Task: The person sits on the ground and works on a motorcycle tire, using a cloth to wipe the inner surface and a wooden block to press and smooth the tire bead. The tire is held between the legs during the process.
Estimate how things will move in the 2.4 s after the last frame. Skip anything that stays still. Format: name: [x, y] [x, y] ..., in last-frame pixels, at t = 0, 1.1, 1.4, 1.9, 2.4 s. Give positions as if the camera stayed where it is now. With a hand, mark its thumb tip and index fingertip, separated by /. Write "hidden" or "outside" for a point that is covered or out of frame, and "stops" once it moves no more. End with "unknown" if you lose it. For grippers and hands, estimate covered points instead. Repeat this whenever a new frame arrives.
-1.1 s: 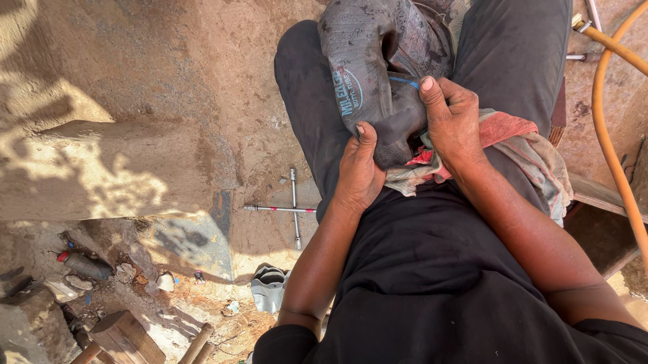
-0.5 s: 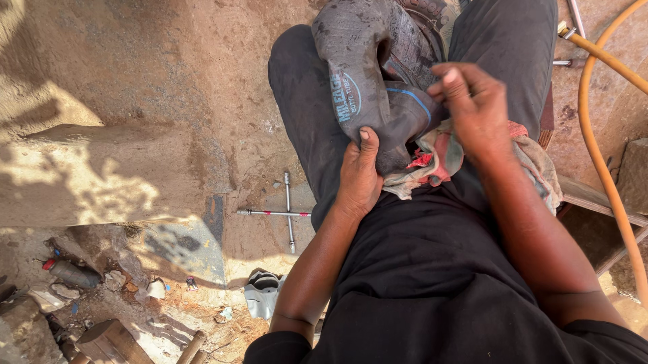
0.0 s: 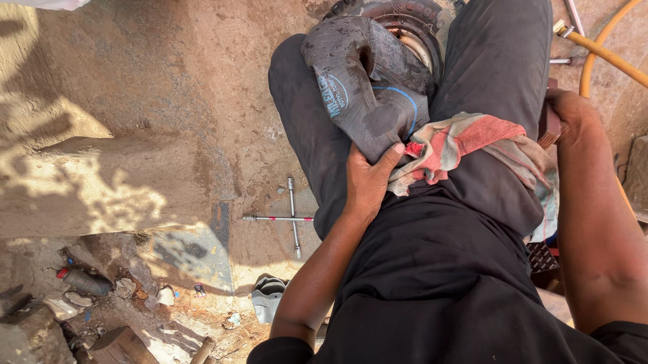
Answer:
gray rubber inner tube: [362, 81] [359, 74] [355, 72] stops
long reddish wooden sanding block: [549, 117] [432, 102] [434, 96] [407, 80] [410, 69]
left hand: [401, 146]/[386, 128] [381, 129]/[379, 117] [383, 127]/[380, 115] [388, 135]/[384, 126] [384, 130]/[381, 117]
right hand: [544, 79]/[542, 82] [464, 81]/[413, 76] [449, 83]/[432, 61] [393, 55]/[416, 9] [412, 28]/outside

